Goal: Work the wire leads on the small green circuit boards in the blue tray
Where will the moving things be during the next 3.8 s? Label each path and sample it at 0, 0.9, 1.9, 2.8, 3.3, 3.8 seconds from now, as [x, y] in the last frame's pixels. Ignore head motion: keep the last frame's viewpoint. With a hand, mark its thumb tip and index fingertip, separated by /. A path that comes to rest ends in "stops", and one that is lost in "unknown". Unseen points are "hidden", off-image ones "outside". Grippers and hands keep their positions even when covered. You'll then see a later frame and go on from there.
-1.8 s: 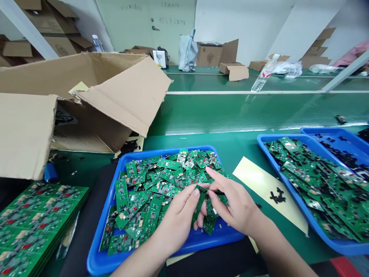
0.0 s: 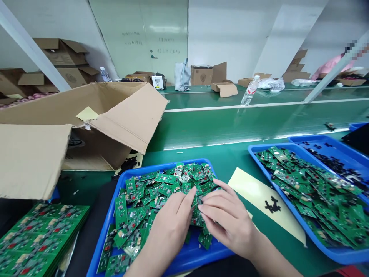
small green circuit board with black lead: [195, 208] [198, 209] [194, 213] [196, 216] [194, 213] [193, 208]
left hand: [189, 207]/[197, 190] [191, 219]/[200, 190] [182, 213]/[193, 214] [188, 214]/[194, 214] [199, 223]/[197, 209] [194, 217]/[193, 197]
right hand: [207, 212]/[200, 215] [209, 225]/[203, 228] [203, 213]/[200, 216] [199, 216]/[206, 225] [205, 215]/[198, 202] [208, 214]/[204, 220]

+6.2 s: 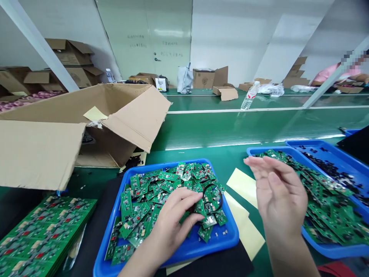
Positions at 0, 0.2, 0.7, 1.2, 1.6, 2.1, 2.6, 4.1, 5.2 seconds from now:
small green circuit board with black lead: [199, 206] [200, 207] [198, 214] [197, 214] [202, 218] [199, 219] [192, 228] [187, 222] [188, 209]
left hand: [199, 215]/[204, 197] [195, 219]/[207, 216] [190, 220]/[198, 224] [189, 213]/[195, 221] [194, 219]/[199, 228] [194, 219]/[194, 234] [190, 233]/[182, 234] [187, 225]/[179, 220] [184, 204]/[192, 198]
right hand: [266, 176]/[263, 164] [233, 210]/[223, 201] [211, 218]/[208, 223] [210, 227]/[210, 239] [213, 211]/[214, 221] [207, 219]/[204, 222] [199, 230]/[196, 226] [192, 220]/[193, 225] [203, 190]/[200, 199]

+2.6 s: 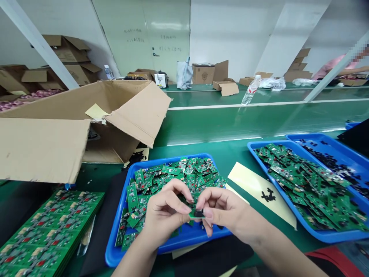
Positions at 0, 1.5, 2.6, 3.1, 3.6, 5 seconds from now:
small green circuit board with black lead: [196, 213] [191, 208] [192, 198] [200, 203] [289, 172] hidden
left hand: [195, 217]/[187, 219] [192, 210]/[184, 206] [188, 193]/[196, 188] [190, 193]/[192, 189] [201, 192]/[200, 177] [186, 180]/[181, 174]
right hand: [203, 214]/[199, 212] [196, 207]/[197, 211] [206, 181]/[202, 189] [210, 210]/[213, 195] [289, 174]/[295, 169] [203, 184]/[201, 180]

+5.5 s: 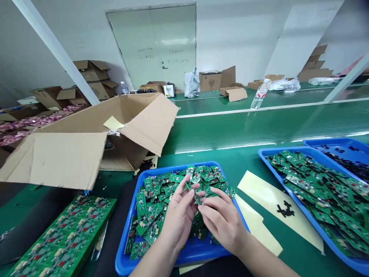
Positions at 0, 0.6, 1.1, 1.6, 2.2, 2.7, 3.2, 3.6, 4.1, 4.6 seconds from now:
small green circuit board with black lead: [193, 195] [195, 203] [199, 211] [193, 201] [193, 210] [194, 211] [195, 211] [198, 208] [200, 205] [203, 199]
left hand: [194, 188]/[189, 175] [207, 201]/[207, 199] [214, 211]/[209, 214] [204, 197]/[207, 206] [198, 195]/[207, 191] [200, 201]/[209, 191] [200, 195]/[205, 203] [202, 196]/[205, 210] [205, 199]/[204, 219] [204, 209]/[202, 183]
right hand: [206, 211]/[198, 211] [212, 213]/[204, 204] [224, 192]/[220, 177] [211, 199]/[215, 210] [213, 198]/[211, 206] [206, 199]/[206, 209] [206, 199]/[206, 210] [209, 194]/[204, 198] [209, 194]/[203, 179] [212, 198]/[210, 202]

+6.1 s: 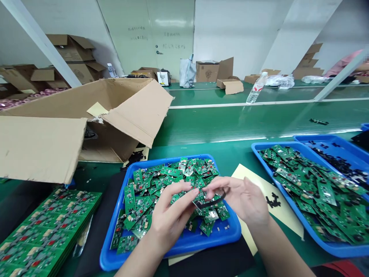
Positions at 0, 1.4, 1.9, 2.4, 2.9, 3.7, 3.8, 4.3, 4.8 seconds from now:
small green circuit board with black lead: [199, 199] [200, 202] [195, 196] [201, 204] [203, 213] [209, 204] [209, 203] [203, 201] [205, 198]
left hand: [189, 200]/[199, 191] [204, 214]/[204, 195] [201, 204]/[198, 189] [206, 216]/[205, 198] [208, 215]/[211, 207] [199, 207]/[208, 203] [195, 206]/[209, 205] [190, 202]/[203, 200] [198, 202]/[206, 194]
right hand: [247, 177]/[212, 191] [205, 197]/[203, 198] [205, 202]/[205, 204] [208, 201]/[209, 205] [214, 195]/[211, 200] [286, 165]/[263, 167] [251, 173]/[236, 179] [211, 213]/[201, 198] [209, 207]/[201, 191]

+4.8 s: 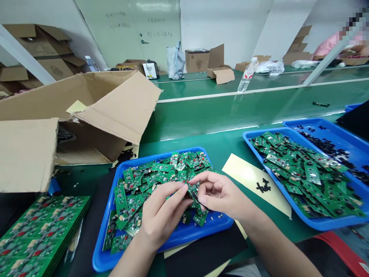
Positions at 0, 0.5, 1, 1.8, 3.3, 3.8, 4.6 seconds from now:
small green circuit board with black lead: [193, 193] [191, 192] [188, 197] [182, 197] [285, 154] [291, 147] hidden
small green circuit board: hidden hidden hidden hidden hidden [189, 154] [173, 159]
left hand: [187, 198]/[192, 189] [191, 201]/[194, 184] [185, 196]/[191, 184] [176, 191]/[174, 180] [191, 170]/[190, 169] [185, 157]/[187, 156] [175, 166]/[173, 162]
right hand: [197, 201]/[189, 186] [196, 197]/[191, 186] [195, 193]/[191, 193] [196, 191]/[192, 187] [281, 150]/[282, 152] [290, 139]/[293, 140] [235, 144]/[236, 142]

